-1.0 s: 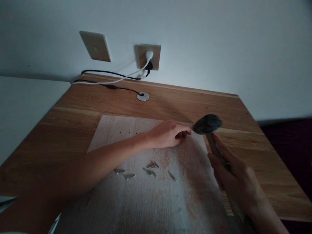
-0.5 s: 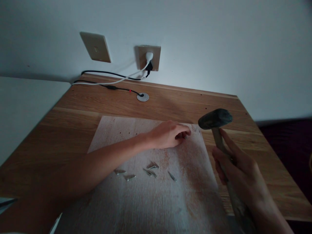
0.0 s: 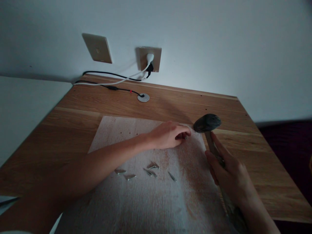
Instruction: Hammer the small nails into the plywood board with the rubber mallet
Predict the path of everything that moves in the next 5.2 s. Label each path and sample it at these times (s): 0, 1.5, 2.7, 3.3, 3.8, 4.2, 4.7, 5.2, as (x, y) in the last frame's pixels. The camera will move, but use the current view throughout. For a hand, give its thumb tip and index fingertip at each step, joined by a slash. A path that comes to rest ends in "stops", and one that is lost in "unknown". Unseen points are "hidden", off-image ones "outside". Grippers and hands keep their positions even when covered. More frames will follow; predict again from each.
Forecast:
right hand: (207, 150)/(210, 135) (209, 148)/(212, 133) (207, 148)/(208, 133) (206, 152)/(211, 135) (209, 153)/(210, 136) (207, 151)/(209, 135) (208, 154)/(211, 137) (206, 145)/(209, 128)

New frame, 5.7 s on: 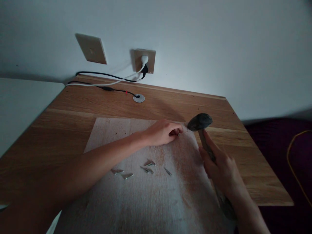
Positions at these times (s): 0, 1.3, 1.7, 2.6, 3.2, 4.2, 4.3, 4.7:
rubber mallet with wooden handle: (209, 151) (210, 145) (221, 156) (211, 152) (204, 146) (203, 149) (203, 147) (200, 140)
right hand: (201, 148)/(203, 133) (200, 138)/(204, 123) (215, 145)/(207, 134) (200, 146)/(203, 131) (197, 142)/(198, 126) (196, 144)/(197, 128) (196, 142)/(196, 126) (194, 136)/(195, 122)

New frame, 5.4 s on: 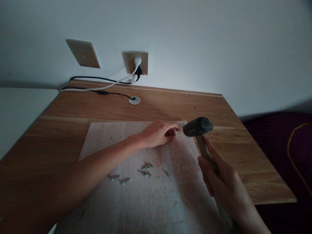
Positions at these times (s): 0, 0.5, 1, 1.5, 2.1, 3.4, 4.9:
rubber mallet with wooden handle: (207, 158) (205, 160) (206, 164) (205, 161) (216, 161) stops
small silver nail: (166, 172) (166, 172) (166, 172) (166, 172) (166, 172) (166, 172) (160, 129)
left hand: (171, 136)/(179, 134) (172, 136)/(179, 129) (172, 136)/(181, 122) (172, 135)/(181, 126) (172, 137)/(181, 126) (168, 148)/(171, 146) (159, 129)/(164, 130)
right hand: (199, 157)/(202, 138) (198, 159)/(198, 138) (199, 164)/(200, 142) (198, 158)/(195, 138) (207, 149)/(210, 132) (212, 149)/(205, 138) (210, 151)/(203, 136)

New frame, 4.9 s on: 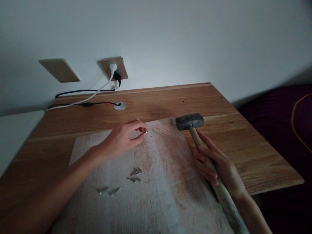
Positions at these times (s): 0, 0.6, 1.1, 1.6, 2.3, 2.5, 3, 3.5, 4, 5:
rubber mallet with wooden handle: (206, 155) (205, 155) (205, 155) (205, 155) (205, 155) (205, 154) (205, 155) (205, 154) (187, 155) (175, 158)
small silver nail: (145, 132) (147, 134) (147, 134) (148, 134) (148, 134) (148, 134) (149, 136) (149, 135) (151, 136) (152, 136)
left hand: (143, 132)/(147, 133) (147, 134)/(150, 136) (147, 134)/(149, 135) (148, 135)/(150, 135) (148, 135)/(151, 136) (147, 136)/(151, 136) (150, 138)/(154, 131) (149, 138)/(155, 130) (149, 138)/(155, 129) (148, 138)/(157, 128)
right hand: (197, 146)/(191, 130) (197, 146)/(191, 130) (198, 147)/(192, 130) (197, 146)/(192, 130) (197, 146)/(191, 130) (197, 146)/(192, 130) (197, 145)/(192, 130) (197, 146)/(191, 131) (179, 157)/(182, 138) (172, 167)/(169, 139)

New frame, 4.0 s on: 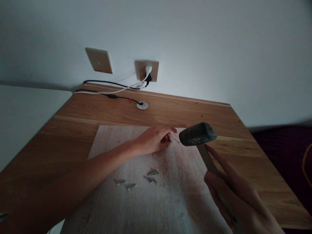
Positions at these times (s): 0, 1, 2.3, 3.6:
rubber mallet with wooden handle: (212, 169) (199, 169) (201, 168) (196, 170)
right hand: (208, 169)/(204, 151) (196, 176)/(193, 149) (197, 178)/(194, 149) (195, 177)/(190, 150)

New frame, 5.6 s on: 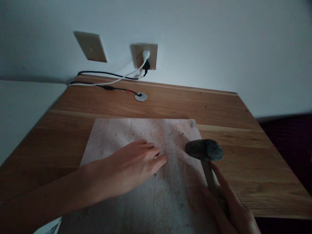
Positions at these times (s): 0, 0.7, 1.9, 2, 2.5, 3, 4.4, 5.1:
rubber mallet with wooden handle: (211, 179) (211, 179) (211, 179) (211, 179) (211, 178) (189, 162) stops
small silver nail: hidden (155, 144) (160, 131) stops
left hand: (151, 164)/(155, 170) (154, 146)/(158, 151) (158, 133)/(163, 135) (158, 133)/(162, 135) (161, 134)/(162, 134) (160, 135)/(167, 125) stops
right hand: (213, 190)/(213, 162) (211, 190)/(213, 161) (213, 188)/(212, 162) (212, 189)/(212, 162) (212, 187)/(211, 161) (187, 168)/(183, 142) (183, 168)/(180, 142) (183, 169)/(180, 141)

